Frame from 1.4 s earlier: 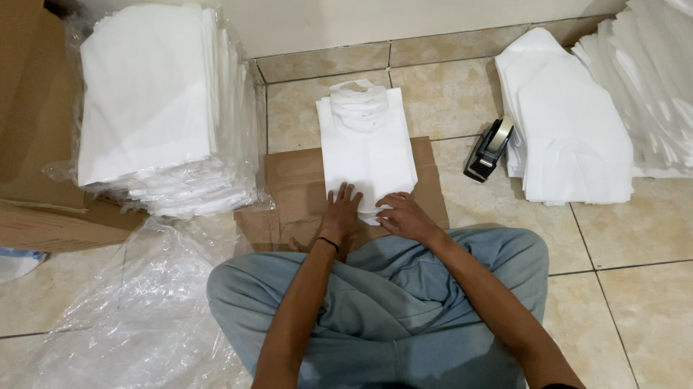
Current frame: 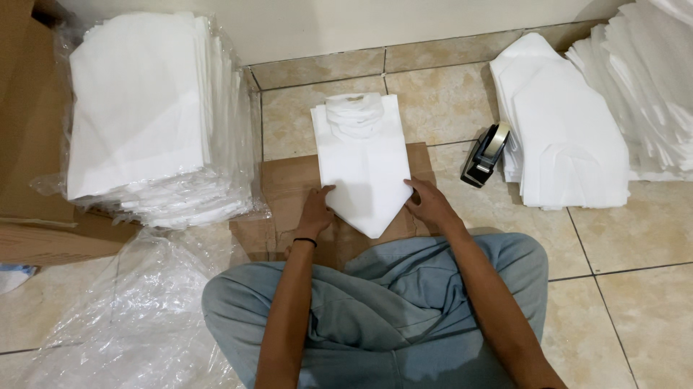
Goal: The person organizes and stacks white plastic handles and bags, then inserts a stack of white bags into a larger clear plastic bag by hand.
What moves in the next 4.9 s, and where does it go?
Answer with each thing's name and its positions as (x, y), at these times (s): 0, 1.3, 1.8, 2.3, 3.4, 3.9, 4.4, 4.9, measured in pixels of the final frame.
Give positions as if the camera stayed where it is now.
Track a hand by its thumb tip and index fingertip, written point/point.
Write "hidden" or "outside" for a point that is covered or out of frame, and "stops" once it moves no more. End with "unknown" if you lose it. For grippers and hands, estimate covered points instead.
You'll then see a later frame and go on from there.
left hand: (328, 210)/(333, 186) (335, 215)/(322, 182) (327, 209)/(322, 177) (342, 201)/(329, 172) (349, 184)/(340, 164) (331, 120)/(320, 102) (331, 112)/(326, 101) (326, 113)/(327, 104)
right hand: (402, 201)/(401, 180) (404, 209)/(410, 176) (402, 203)/(406, 177) (407, 188)/(403, 168) (371, 82)/(366, 74) (370, 102)/(363, 82) (372, 99)/(370, 89) (367, 102)/(375, 86)

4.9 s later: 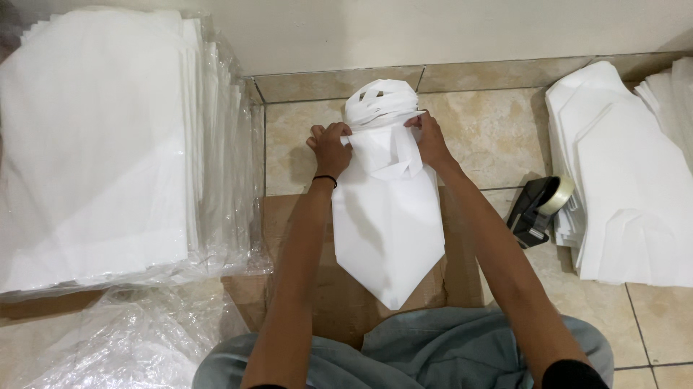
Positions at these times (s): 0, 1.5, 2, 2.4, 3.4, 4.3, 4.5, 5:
left hand: (347, 147)/(349, 137) (340, 147)/(345, 138) (341, 133)/(340, 140) (336, 136)/(342, 136) (349, 158)/(341, 144) (328, 116)/(319, 103) (365, 125)/(370, 111) (396, 186)/(388, 158)
right hand: (399, 140)/(410, 123) (398, 146)/(403, 124) (406, 145)/(403, 134) (407, 134)/(409, 134) (401, 150)/(405, 149) (406, 166)/(405, 145) (411, 168)/(409, 150) (401, 164)/(398, 137)

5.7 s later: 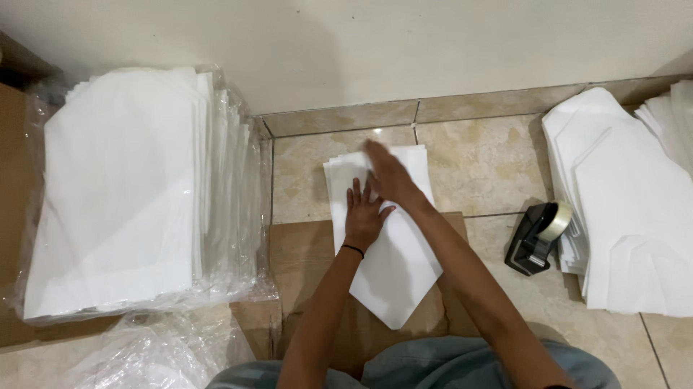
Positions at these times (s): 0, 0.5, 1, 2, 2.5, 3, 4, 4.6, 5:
stack of white bags with handles: (384, 229) (384, 232) (382, 232) (384, 236) (385, 235) (383, 238) (384, 253) (383, 243) (383, 249)
left hand: (397, 207)/(384, 198) (391, 205)/(386, 187) (385, 212)/(380, 200) (393, 211)/(383, 199) (394, 210)/(386, 193) (395, 214)/(379, 186) (350, 305)/(339, 266) (375, 321)/(381, 302) (378, 305)/(377, 299)
right hand: (371, 175)/(364, 148) (349, 187)/(347, 161) (345, 179)/(349, 158) (367, 182)/(388, 153) (377, 178)/(392, 155) (405, 230)/(409, 203) (423, 298)/(430, 263) (411, 326)/(409, 320) (404, 329)/(406, 320)

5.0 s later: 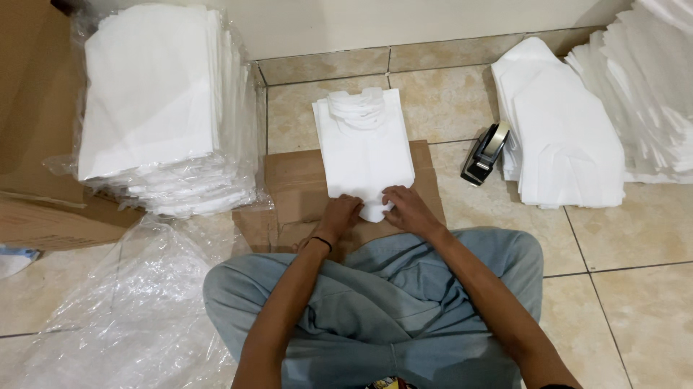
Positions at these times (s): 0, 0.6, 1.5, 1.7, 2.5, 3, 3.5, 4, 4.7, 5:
left hand: (362, 206)/(361, 205) (365, 207)/(369, 205) (363, 213)/(377, 207) (368, 214)/(372, 205) (366, 211)/(368, 207) (364, 209)/(363, 209) (366, 209)/(362, 206) (366, 208)/(361, 206) (366, 193)/(360, 194) (367, 194)/(361, 193)
right hand: (383, 214)/(384, 205) (384, 216)/(383, 215) (382, 219)/(381, 216) (382, 211)/(382, 209) (381, 215)/(382, 213) (381, 221)/(381, 216) (381, 212)/(379, 210) (379, 215)/(380, 206) (380, 212)/(382, 209) (377, 200)/(379, 198)

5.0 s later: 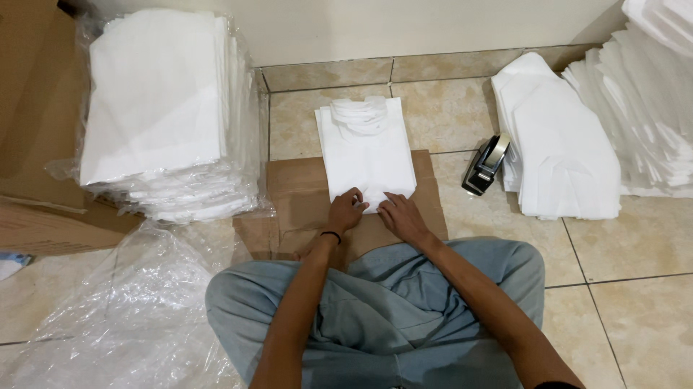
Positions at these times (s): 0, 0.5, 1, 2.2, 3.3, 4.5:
left hand: (368, 204)/(363, 203) (367, 209)/(358, 201) (364, 205)/(356, 195) (376, 232)/(367, 190) (534, 218)/(550, 195) (345, 185)/(336, 182)
right hand: (379, 210)/(381, 208) (376, 204)/(387, 195) (374, 203)/(380, 193) (384, 230)/(382, 207) (558, 220)/(574, 193) (409, 173)/(428, 160)

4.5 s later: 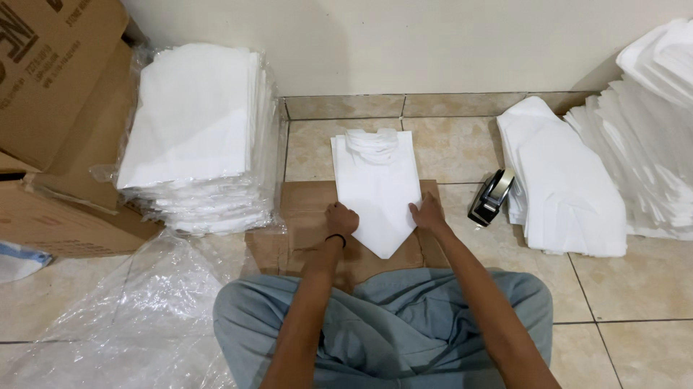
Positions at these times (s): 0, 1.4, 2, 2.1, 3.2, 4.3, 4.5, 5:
stack of white bags with handles: (377, 191) (327, 172) stops
single white bag: (565, 182) (565, 182) (565, 182) (564, 193) (433, 204) (410, 217) (414, 205) (420, 200)
left hand: (349, 211)/(341, 208) (474, 197)/(477, 196) (522, 248)/(535, 245) (527, 243)/(539, 242) (408, 206)/(380, 189) (409, 254)/(403, 227) (417, 233)/(410, 208) (509, 243)/(531, 225)
right hand: (410, 204)/(429, 193) (502, 196)/(494, 189) (563, 276)/(588, 246) (562, 270)/(591, 243) (432, 233)/(448, 214) (490, 224)/(502, 213) (524, 250)/(554, 227) (550, 266)/(566, 236)

